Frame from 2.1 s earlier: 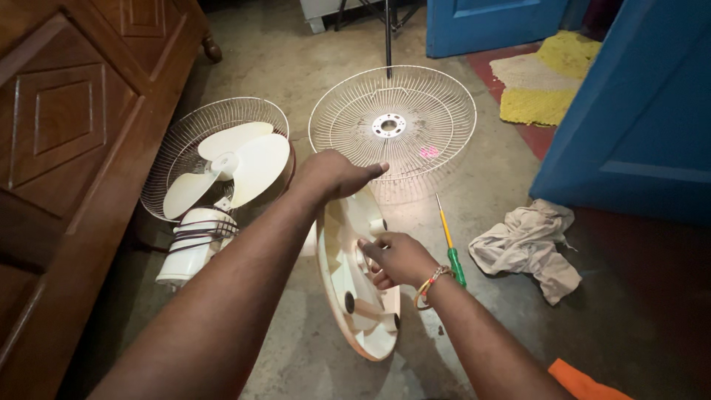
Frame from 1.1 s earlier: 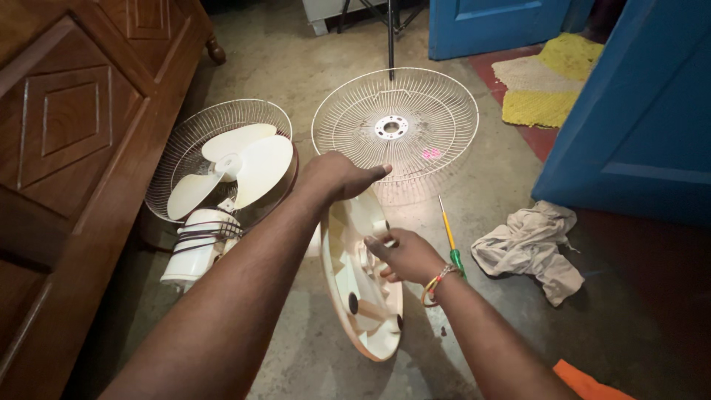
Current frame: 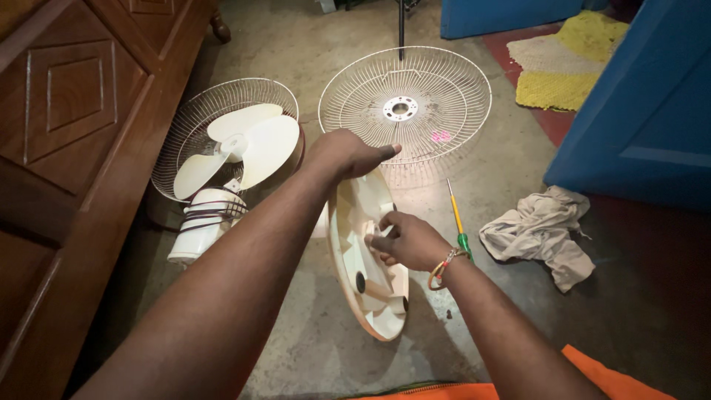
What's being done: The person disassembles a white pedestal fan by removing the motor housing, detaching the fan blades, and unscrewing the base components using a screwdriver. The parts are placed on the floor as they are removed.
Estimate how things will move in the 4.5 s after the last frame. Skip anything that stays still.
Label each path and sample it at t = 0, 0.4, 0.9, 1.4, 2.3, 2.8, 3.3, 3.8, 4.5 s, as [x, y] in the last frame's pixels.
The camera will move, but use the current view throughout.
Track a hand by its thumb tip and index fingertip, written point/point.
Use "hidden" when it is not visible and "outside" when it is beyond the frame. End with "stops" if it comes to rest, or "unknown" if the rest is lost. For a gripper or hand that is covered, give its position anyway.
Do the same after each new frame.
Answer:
right hand: [368, 242]/[380, 236] [376, 232]/[379, 224] [369, 245]/[378, 221] [382, 235]/[383, 218] [378, 240]/[376, 225] [370, 232]/[378, 232] [372, 239]/[381, 221] [379, 252]/[371, 224] [383, 253]/[371, 227]

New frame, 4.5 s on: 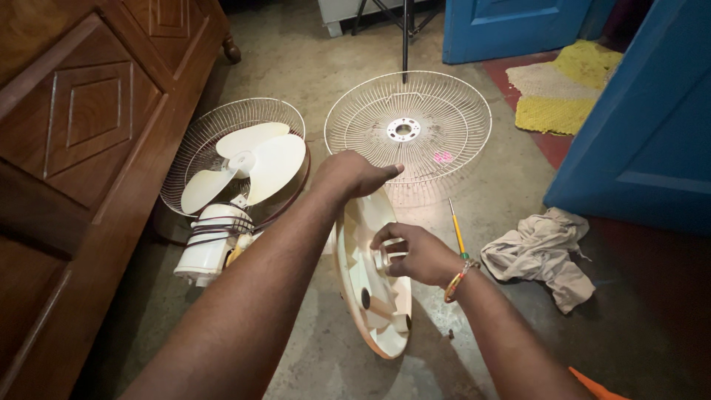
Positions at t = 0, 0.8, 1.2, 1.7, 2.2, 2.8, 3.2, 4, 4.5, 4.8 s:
right hand: [387, 272]/[375, 246] [384, 264]/[381, 239] [379, 266]/[383, 252] [387, 258]/[385, 247] [379, 259]/[387, 251] [376, 265]/[381, 243] [380, 253]/[386, 239] [378, 264]/[386, 240] [381, 269]/[383, 241] [382, 272]/[380, 246]

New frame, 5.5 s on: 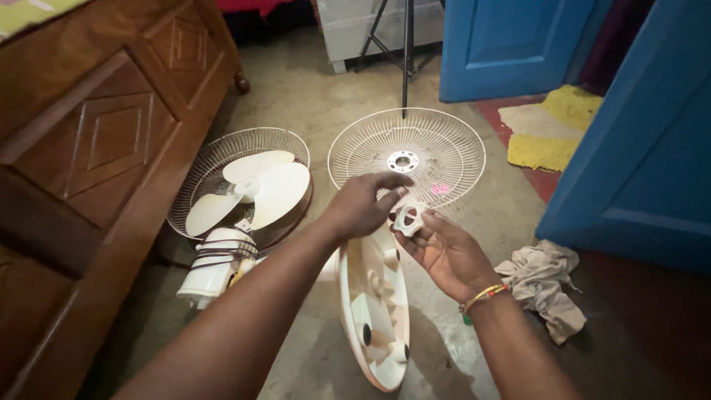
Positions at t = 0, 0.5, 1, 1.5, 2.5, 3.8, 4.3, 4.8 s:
white star-shaped locking nut: [409, 219] [380, 177] [281, 246] [284, 322] [260, 344] hidden hidden hidden
round white fan base: [373, 302] [373, 302] [373, 302] [353, 302] [360, 294] [371, 289] [429, 260] [460, 246]
white fan stand with motor: [242, 266] [242, 266] [242, 266] [242, 266] [242, 266] [269, 260] [260, 258] [258, 260]
left hand: [405, 192]/[410, 182] [364, 171]/[369, 168] [280, 257]/[274, 250] [280, 338]/[282, 327] [270, 357]/[263, 346] [351, 262]/[346, 230] [336, 260]/[333, 227] [335, 261]/[330, 224]
right hand: [429, 214]/[412, 207] [410, 213]/[395, 214] [318, 278]/[317, 230] [328, 284]/[316, 243] [341, 248]/[329, 236] [355, 257]/[381, 251] [430, 236]/[417, 240] [453, 227]/[441, 229]

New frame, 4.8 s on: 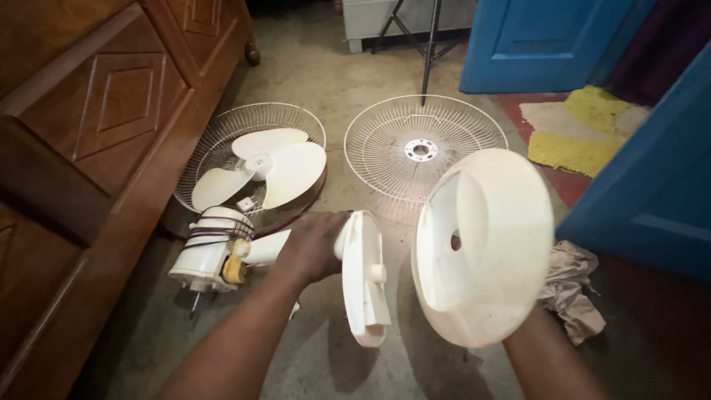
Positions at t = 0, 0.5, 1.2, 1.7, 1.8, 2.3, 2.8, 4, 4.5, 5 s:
round white fan base: [480, 247] [490, 245] [487, 250] [501, 242] [517, 240] [518, 251] [486, 218] [471, 216] [475, 218] [472, 222]
white fan stand with motor: [270, 249] [282, 260] [292, 266] stops
white wire grille with center hub: [421, 150] [421, 150] [421, 150] [421, 150] [421, 150] [419, 148] [395, 138] [389, 128] stops
yellow and green screwdriver: hidden hidden hidden hidden hidden hidden hidden [450, 277] [489, 235] [487, 227]
left hand: [353, 256]/[350, 216] [355, 279]/[362, 237] [372, 245]/[375, 227] [413, 198]/[401, 210] [417, 204]/[404, 194] [415, 208]/[410, 206] [393, 185]/[391, 185] [421, 195]/[412, 206] [440, 207]/[416, 217] [426, 217]/[403, 212]
right hand: [475, 227]/[461, 228] [499, 237]/[484, 238] [483, 232]/[472, 232] [480, 226]/[473, 226] [479, 223]/[475, 223] [472, 204]/[478, 201] [464, 197]/[476, 188] [462, 285]/[454, 279] [473, 236]/[490, 227] [480, 231]/[482, 215]

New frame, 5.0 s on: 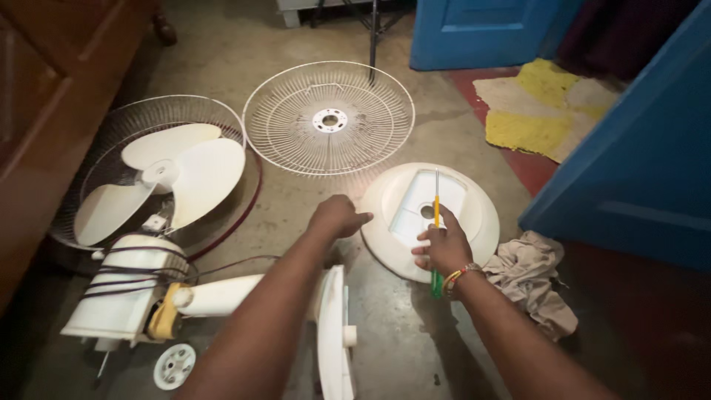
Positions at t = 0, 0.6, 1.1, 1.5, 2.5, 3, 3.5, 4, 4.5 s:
white fan stand with motor: [216, 298] [221, 292] [231, 283] [282, 270] [282, 229] [272, 234] [272, 217] [267, 217] [266, 217]
yellow and green screwdriver: [437, 228] [372, 313] [368, 320] [407, 338] [373, 307] [395, 307] [411, 320] [403, 305] [402, 313]
left hand: [372, 218]/[348, 213] [210, 287]/[210, 309] [211, 268]/[210, 268] [269, 250]/[266, 248] [270, 212]/[270, 222] [335, 306]/[321, 280] [335, 282]/[322, 257] [318, 267]/[316, 256] [318, 267]/[318, 257]
right hand: [431, 231]/[433, 211] [339, 304]/[354, 312] [332, 328]/[349, 316] [366, 342]/[371, 349] [358, 306]/[352, 297] [396, 319]/[396, 311] [415, 327]/[415, 323] [408, 314]/[412, 313] [405, 320]/[406, 315]

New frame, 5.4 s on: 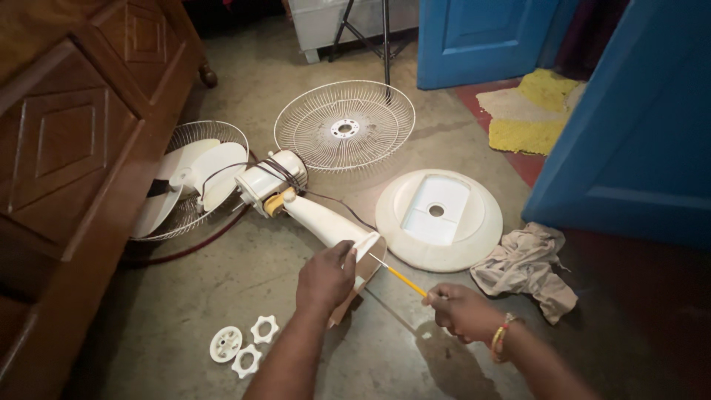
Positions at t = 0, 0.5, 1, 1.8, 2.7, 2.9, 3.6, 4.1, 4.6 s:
left hand: [354, 250]/[352, 243] [354, 249]/[354, 239] [351, 249]/[350, 238] [342, 262]/[338, 267] [343, 264]/[336, 251] [343, 263]/[335, 260] [344, 260]/[335, 267] stops
right hand: [426, 297]/[422, 306] [425, 296]/[432, 313] [434, 283]/[440, 306] [436, 298]/[428, 312] [432, 291]/[438, 316] [431, 294]/[443, 315] [434, 289]/[445, 305] [429, 289]/[445, 317] [431, 281]/[441, 299]

